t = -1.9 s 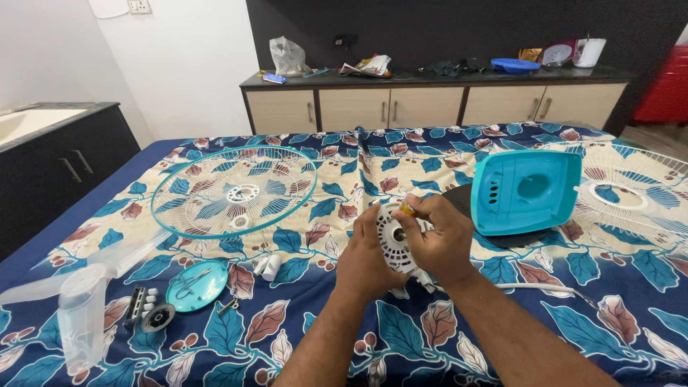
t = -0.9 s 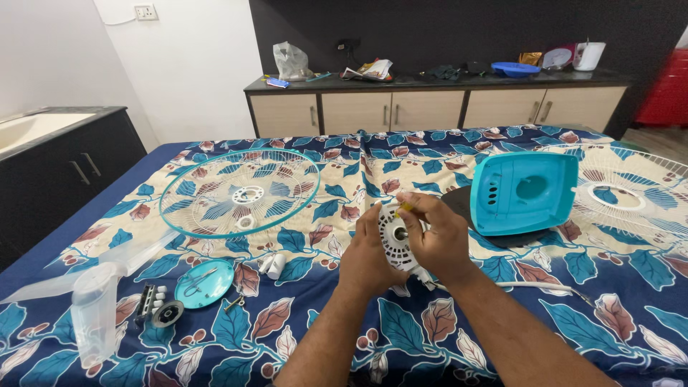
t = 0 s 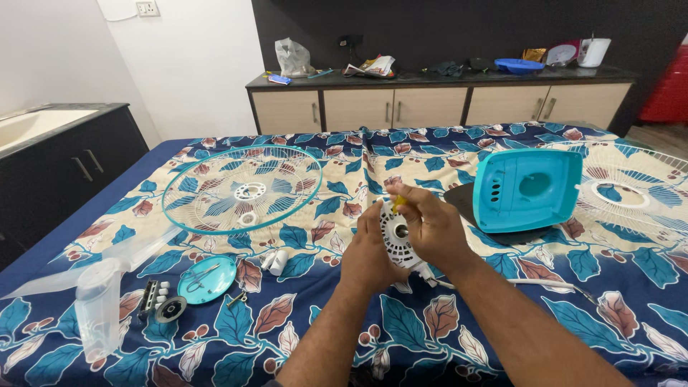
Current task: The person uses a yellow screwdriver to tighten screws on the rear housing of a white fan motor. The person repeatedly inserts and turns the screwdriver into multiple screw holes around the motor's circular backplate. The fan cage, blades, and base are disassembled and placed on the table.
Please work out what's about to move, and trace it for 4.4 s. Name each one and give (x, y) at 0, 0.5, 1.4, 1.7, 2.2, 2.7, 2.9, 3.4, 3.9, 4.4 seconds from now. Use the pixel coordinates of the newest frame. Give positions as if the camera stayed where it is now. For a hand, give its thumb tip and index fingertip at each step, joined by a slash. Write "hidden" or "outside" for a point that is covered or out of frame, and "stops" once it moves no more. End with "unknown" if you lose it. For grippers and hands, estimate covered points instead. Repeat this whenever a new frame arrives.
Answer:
white fan motor: (399, 233) (398, 234) (396, 236) (397, 236) (392, 242) (386, 239) stops
yellow screwdriver: (398, 203) (398, 207) (400, 211) (404, 212) (461, 237) (448, 260) (445, 267) (427, 268) (427, 267) (431, 259)
left hand: (408, 272)/(378, 201) (409, 273)/(379, 202) (408, 274)/(378, 202) (407, 274)/(378, 203) (404, 284)/(359, 224) (403, 287)/(346, 225) (401, 284)/(341, 230) (391, 281)/(349, 234) (375, 300)/(345, 238) (379, 299)/(351, 247)
right hand: (396, 207)/(400, 188) (395, 212)/(407, 197) (392, 216)/(407, 200) (389, 217)/(411, 202) (471, 222)/(478, 222) (439, 258)/(449, 244) (434, 264)/(442, 253) (411, 281)/(421, 246) (407, 281)/(422, 248) (416, 277)/(423, 246)

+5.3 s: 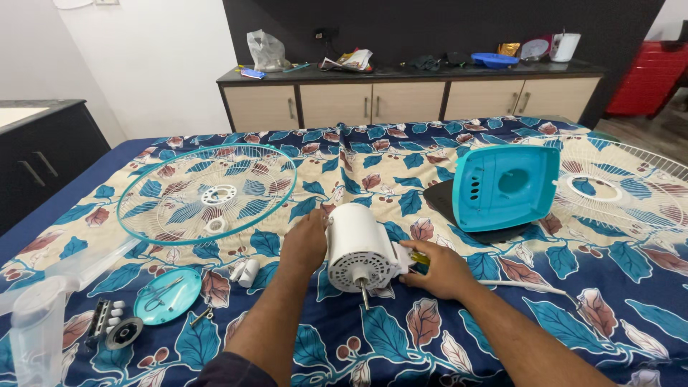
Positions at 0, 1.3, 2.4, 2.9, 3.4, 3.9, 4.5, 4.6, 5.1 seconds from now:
white fan motor: (360, 248) (357, 246) (363, 247) (361, 234) stops
yellow screwdriver: (418, 258) (414, 261) (445, 270) (413, 268) (388, 277) (376, 284) (378, 287) stops
left hand: (325, 221)/(322, 221) (320, 217)/(315, 225) (345, 279)/(335, 270) (354, 263)/(341, 268) (352, 274)/(338, 262) (365, 277)/(363, 277) (366, 276)/(363, 275) (366, 276)/(363, 276) (358, 273)/(351, 265)
right hand: (403, 283)/(402, 244) (399, 269)/(405, 242) (449, 272)/(436, 256) (398, 261)/(398, 264) (391, 293)/(392, 271) (376, 294)/(384, 288) stops

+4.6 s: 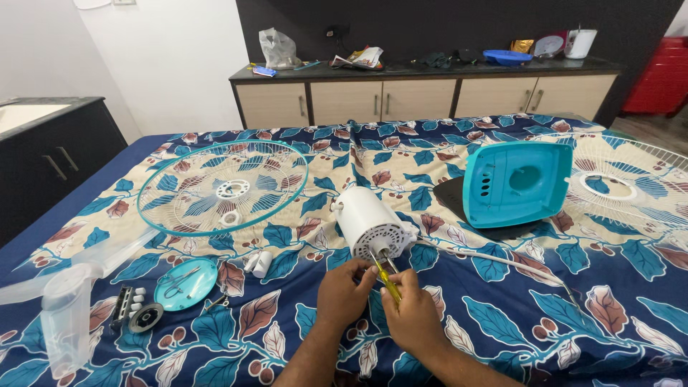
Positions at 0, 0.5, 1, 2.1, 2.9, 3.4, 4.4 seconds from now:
left hand: (375, 268)/(373, 268) (368, 265)/(360, 258) (357, 277)/(347, 246) (360, 279)/(350, 250) (360, 281)/(349, 250) (361, 280)/(350, 251) (360, 275)/(351, 252)
right hand: (384, 290)/(394, 279) (384, 290)/(393, 279) (382, 281)/(396, 280) (393, 269)/(380, 284) (389, 271)/(379, 287) (383, 272)/(387, 280) (383, 271)/(370, 284)

